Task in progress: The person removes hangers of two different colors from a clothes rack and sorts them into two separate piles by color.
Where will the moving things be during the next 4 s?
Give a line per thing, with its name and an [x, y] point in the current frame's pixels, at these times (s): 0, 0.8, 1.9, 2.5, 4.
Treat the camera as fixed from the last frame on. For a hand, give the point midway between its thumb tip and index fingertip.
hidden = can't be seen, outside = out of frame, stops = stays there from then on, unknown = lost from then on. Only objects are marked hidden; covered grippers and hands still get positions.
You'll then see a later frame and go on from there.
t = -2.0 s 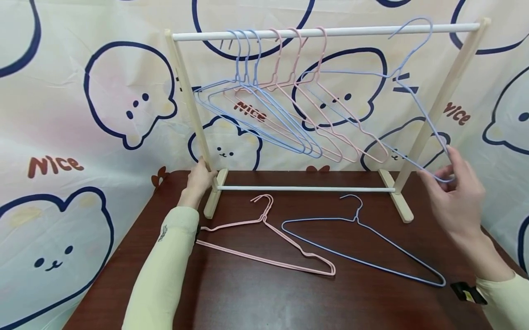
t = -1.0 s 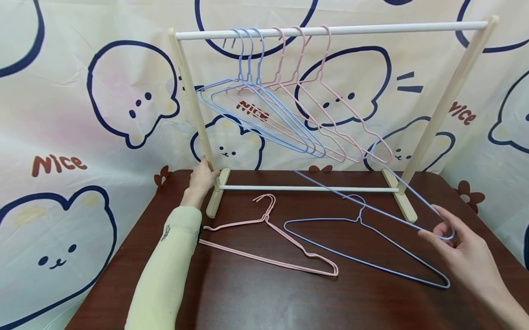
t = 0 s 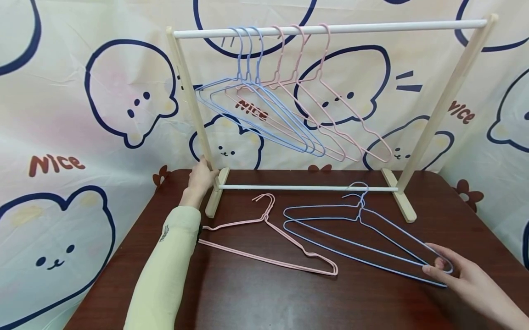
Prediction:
right hand: [419, 255] [416, 260] [388, 194] [378, 153] [376, 136]

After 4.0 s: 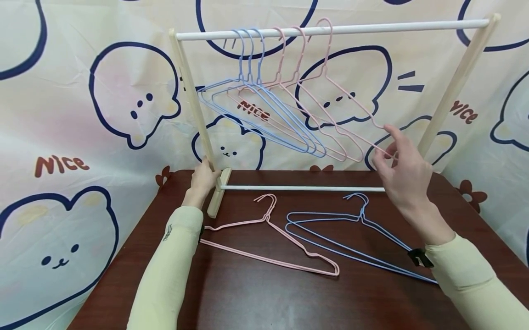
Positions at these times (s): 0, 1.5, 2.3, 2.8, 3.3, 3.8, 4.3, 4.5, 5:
pink wire hanger: [323, 102] [349, 134] [323, 172] [296, 199] [275, 211] [269, 220] [270, 233] [270, 237] [271, 239]
right hand: [377, 136] [406, 176] [379, 208] [349, 223] [324, 229] [315, 232] [319, 248] [319, 257] [324, 246]

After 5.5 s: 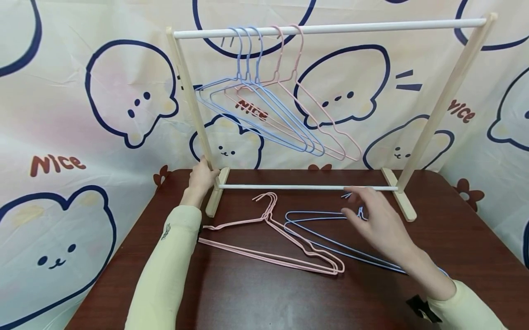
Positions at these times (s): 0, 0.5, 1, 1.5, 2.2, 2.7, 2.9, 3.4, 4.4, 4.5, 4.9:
pink wire hanger: [295, 104] [295, 104] [295, 104] [296, 104] [296, 104] [306, 94] [312, 92] [316, 106] [309, 156] [306, 163] [294, 183]
right hand: [339, 200] [355, 164] [347, 150] [339, 142] [339, 142] [348, 141] [352, 142] [357, 157] [354, 197] [352, 201] [341, 216]

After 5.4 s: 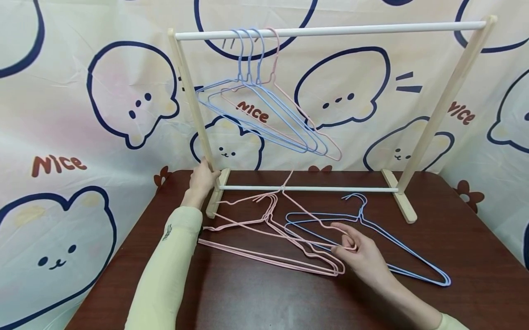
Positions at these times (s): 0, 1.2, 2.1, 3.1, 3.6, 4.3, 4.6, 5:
pink wire hanger: [283, 210] [273, 233] stops
right hand: [325, 237] [318, 259] [325, 223] [339, 173] [335, 153] [324, 145] [326, 144] [333, 144]

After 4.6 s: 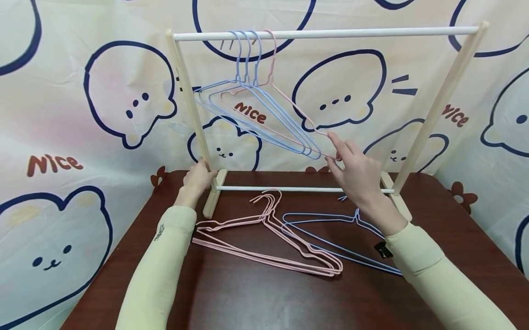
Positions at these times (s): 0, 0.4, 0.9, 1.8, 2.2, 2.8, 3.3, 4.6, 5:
pink wire hanger: [272, 107] [278, 106] [290, 99] [303, 129] [301, 153] [287, 192] [271, 219] [268, 234] [268, 234]
right hand: [323, 145] [330, 145] [342, 144] [360, 172] [356, 192] [342, 219] [324, 233] [322, 228] [323, 198]

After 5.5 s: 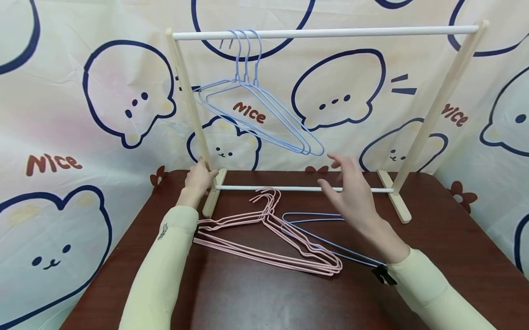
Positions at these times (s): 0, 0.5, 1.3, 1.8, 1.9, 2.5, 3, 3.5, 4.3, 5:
blue wire hanger: [258, 106] [258, 106] [258, 106] [275, 104] [279, 105] [321, 108] [340, 128] [351, 161] [360, 205] [360, 231]
right hand: [319, 168] [305, 145] [305, 145] [322, 148] [328, 149] [364, 159] [387, 182] [406, 212] [421, 245] [424, 263]

